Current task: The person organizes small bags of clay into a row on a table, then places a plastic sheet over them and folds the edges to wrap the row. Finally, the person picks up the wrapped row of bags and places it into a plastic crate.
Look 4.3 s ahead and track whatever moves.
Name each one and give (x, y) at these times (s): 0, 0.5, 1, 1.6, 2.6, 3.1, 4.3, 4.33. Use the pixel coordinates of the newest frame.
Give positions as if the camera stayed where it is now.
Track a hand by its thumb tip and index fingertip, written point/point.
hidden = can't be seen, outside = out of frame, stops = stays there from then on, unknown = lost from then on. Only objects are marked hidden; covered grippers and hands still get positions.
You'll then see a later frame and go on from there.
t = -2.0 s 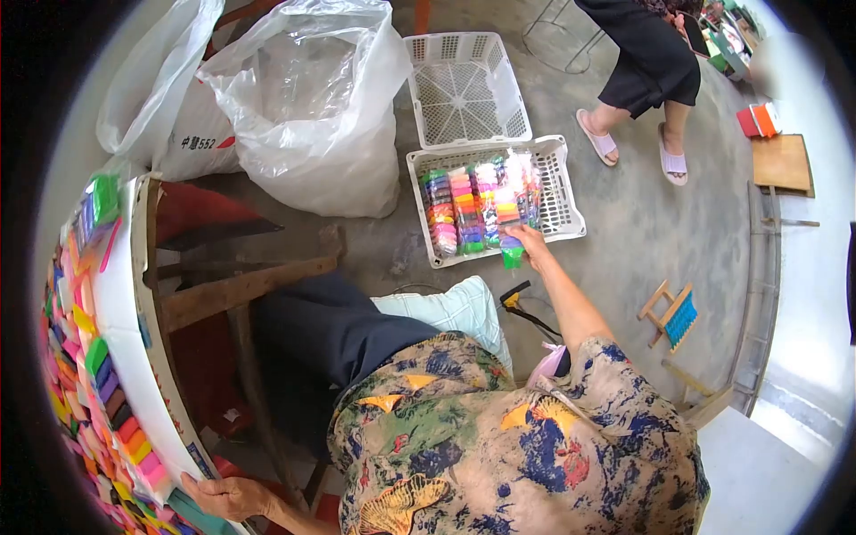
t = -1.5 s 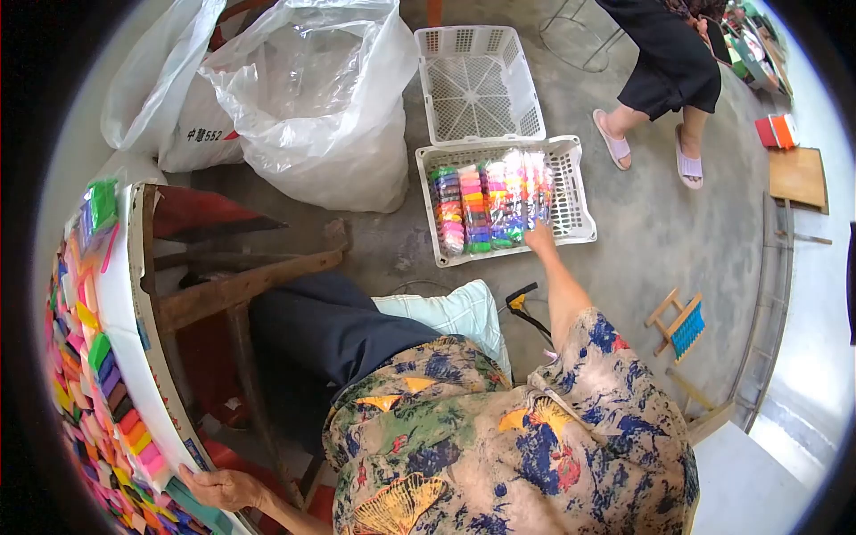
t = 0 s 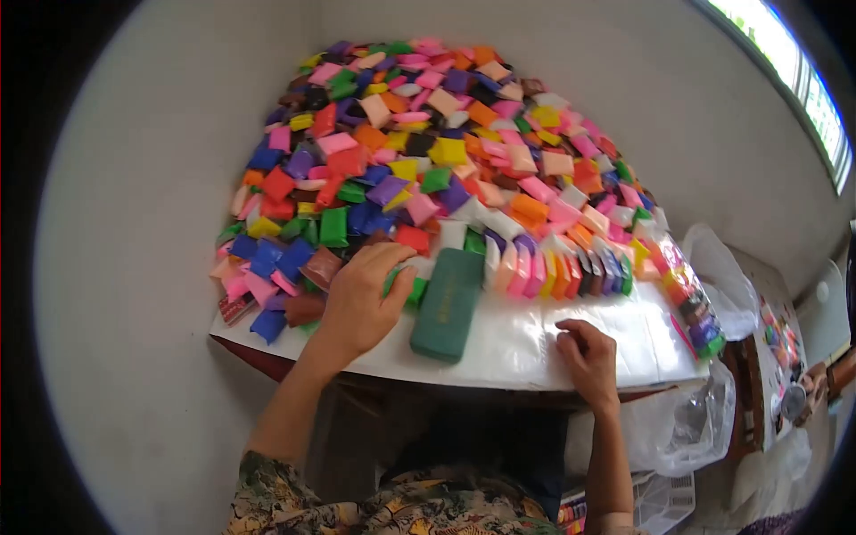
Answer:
white clay bag: (504, 126) (504, 126) (504, 126) (504, 126) (559, 169) (591, 353) (574, 355) (574, 356)
left hand: (408, 272)/(413, 254) (355, 141)/(361, 136) (361, 128)/(365, 125) (494, 141)/(494, 140) (547, 172)/(552, 173) (586, 353)/(580, 332) (553, 349)/(556, 346) (554, 349)/(556, 346)
right hand: (562, 337)/(562, 327) (563, 340)/(563, 332) (562, 340)/(563, 333) (559, 340)/(557, 333) (579, 332)/(576, 322) (604, 339)/(599, 346) (575, 375)/(587, 333) (574, 376)/(586, 335)

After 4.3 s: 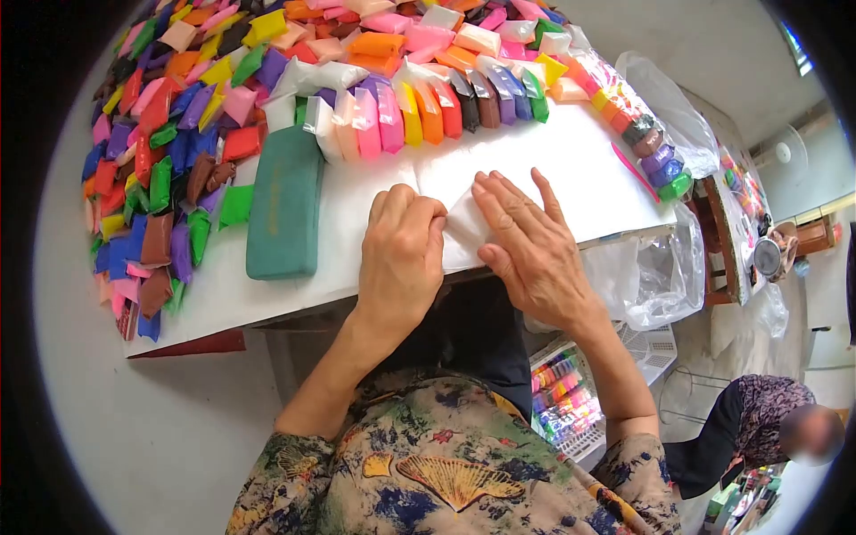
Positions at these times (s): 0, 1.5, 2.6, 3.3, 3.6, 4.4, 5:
white clay bag: (467, 222) (483, 224) (318, 186) (319, 161) stops
left hand: (436, 217)/(438, 212) (452, 256)/(453, 246) (329, 266)/(270, 224) (329, 269)/(270, 224) (229, 193)/(199, 158) (321, 43)/(322, 35) (332, 75)/outside
right hand: (478, 249)/(481, 186) (495, 270)/(513, 261) (341, 208)/(344, 181) (343, 198)/(344, 164) (351, 222)/(359, 184) (392, 230)/(387, 208) (391, 213)/(407, 173)

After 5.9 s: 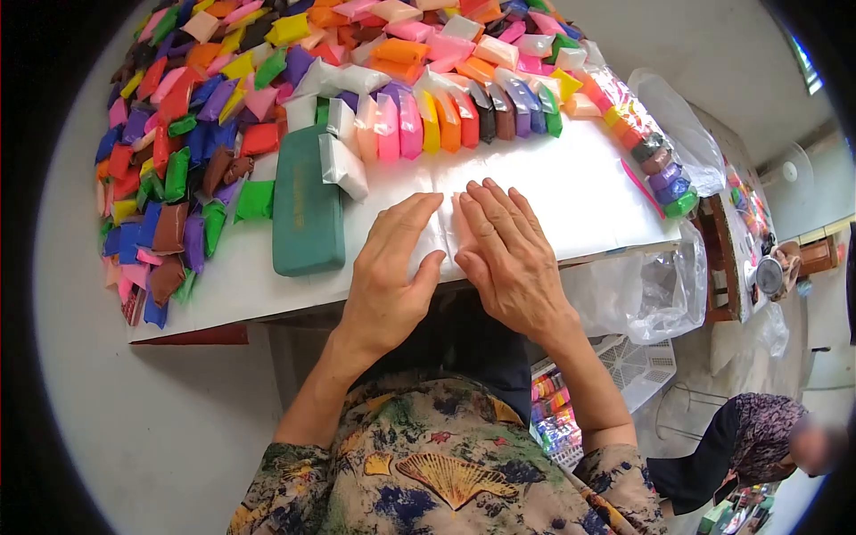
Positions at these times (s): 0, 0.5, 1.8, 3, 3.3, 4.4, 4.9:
peach clay bag: (461, 222) (474, 231) (487, 233) (482, 229) (481, 226) (372, 164) (365, 154)
left hand: (433, 254)/(436, 197) (418, 262)/(430, 222) (467, 238)/(458, 229) (455, 258)/(448, 241) (451, 260)/(451, 253) (304, 241)/(293, 219) (303, 239)/(300, 225)
right hand: (458, 257)/(469, 199) (523, 241)/(528, 190) (509, 222)/(521, 222) (496, 270)/(515, 253) (500, 254)/(511, 257) (378, 192)/(396, 181) (372, 187)/(381, 175)

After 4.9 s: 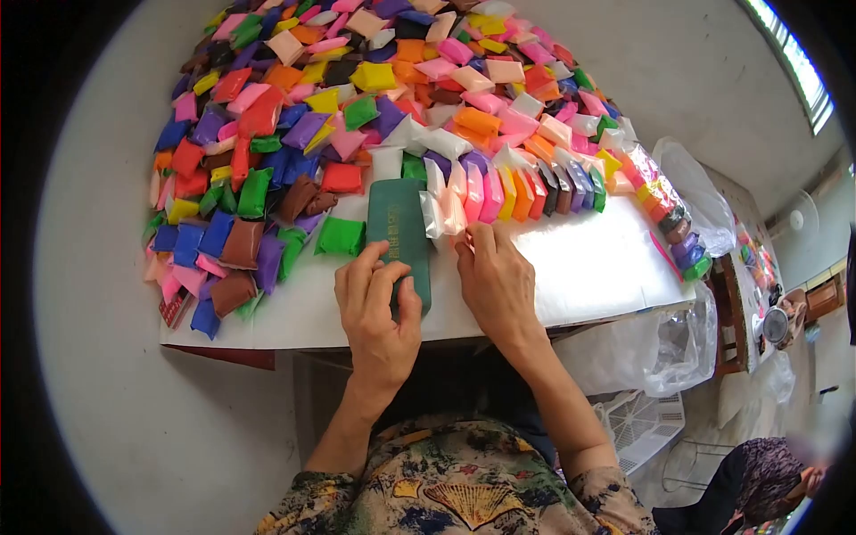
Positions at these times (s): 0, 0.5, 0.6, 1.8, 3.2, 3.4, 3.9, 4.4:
light pink clay bag: (346, 143) (346, 143) (346, 143) (521, 218) (550, 290) (555, 294) (552, 288) (549, 285)
left hand: (403, 281)/(403, 268) (355, 223)/(355, 214) (332, 193)/(335, 183) (504, 221)/(504, 203) (526, 303)/(524, 295) (525, 307)/(527, 302) (524, 314)/(526, 308) (518, 313)/(525, 304)
right hand: (460, 244)/(470, 236) (472, 261)/(485, 248) (483, 268)/(493, 255) (569, 251)/(547, 242) (544, 319)/(559, 273) (557, 326)/(577, 317) (560, 316)/(568, 318) (556, 315)/(571, 279)

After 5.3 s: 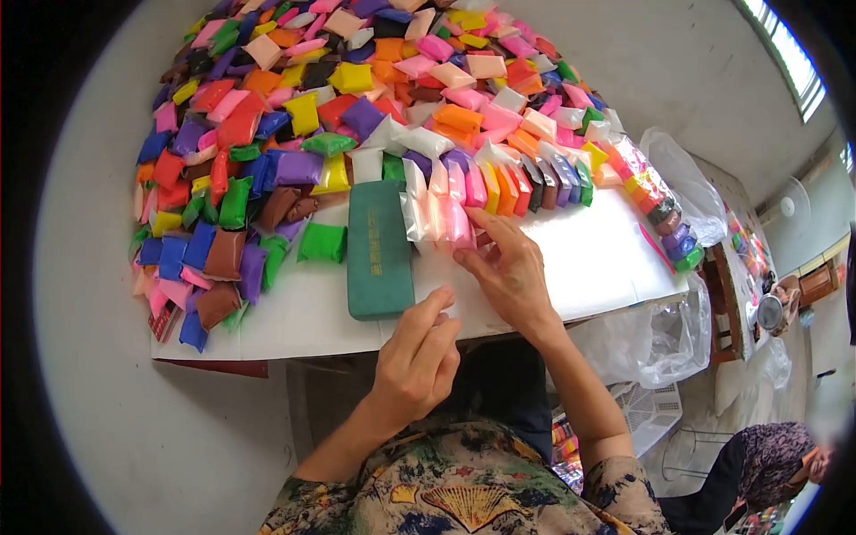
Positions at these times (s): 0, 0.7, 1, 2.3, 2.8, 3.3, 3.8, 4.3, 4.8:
hot pink clay bag: (436, 48) (436, 48) (436, 48) hidden (466, 40) (555, 281) (529, 295) (549, 293) (552, 288)
left hand: (441, 331)/(454, 319) (369, 294)/(367, 279) (302, 193)/(305, 184) (430, 52)/(451, 40) (458, 54)/(459, 24) (555, 303)/(546, 262) (505, 320)/(506, 273) (513, 309)/(517, 303) (524, 312)/(529, 308)
right hand: (459, 253)/(471, 214) (462, 251)/(479, 224) (490, 273)/(502, 251) (498, 278)/(504, 263) (507, 273)/(514, 261) (610, 291)/(610, 266) (530, 311)/(536, 270) (562, 314)/(566, 275) (559, 318)/(570, 318)

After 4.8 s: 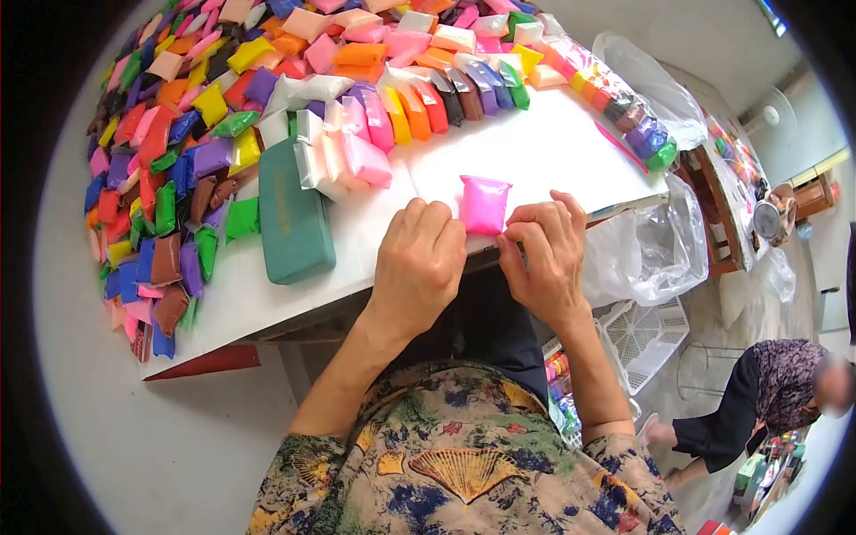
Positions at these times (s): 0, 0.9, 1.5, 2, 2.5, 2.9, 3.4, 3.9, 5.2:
hot pink clay bag: (484, 205) (486, 217) (409, 157) (382, 151) (384, 149) (391, 154) stops
yellow clay bag: (249, 55) (249, 55) (249, 55) (249, 55) (249, 55) (249, 55) (264, 49) (496, 194) (497, 198)
left hand: (456, 238)/(458, 232) (481, 252)/(436, 200) (417, 247)/(407, 210) (416, 260)/(413, 241) (386, 298)/(385, 280) (226, 62)/(234, 56) (266, 58)/(261, 39) (504, 216)/(485, 165) (469, 232)/(464, 216)
right hand: (502, 238)/(512, 236) (502, 244)/(515, 223) (415, 190)/(424, 140) (401, 174)/(404, 132) (400, 169)/(410, 146) (416, 180)/(428, 152) (437, 180)/(444, 172) (554, 174)/(549, 153) (514, 231)/(528, 226)

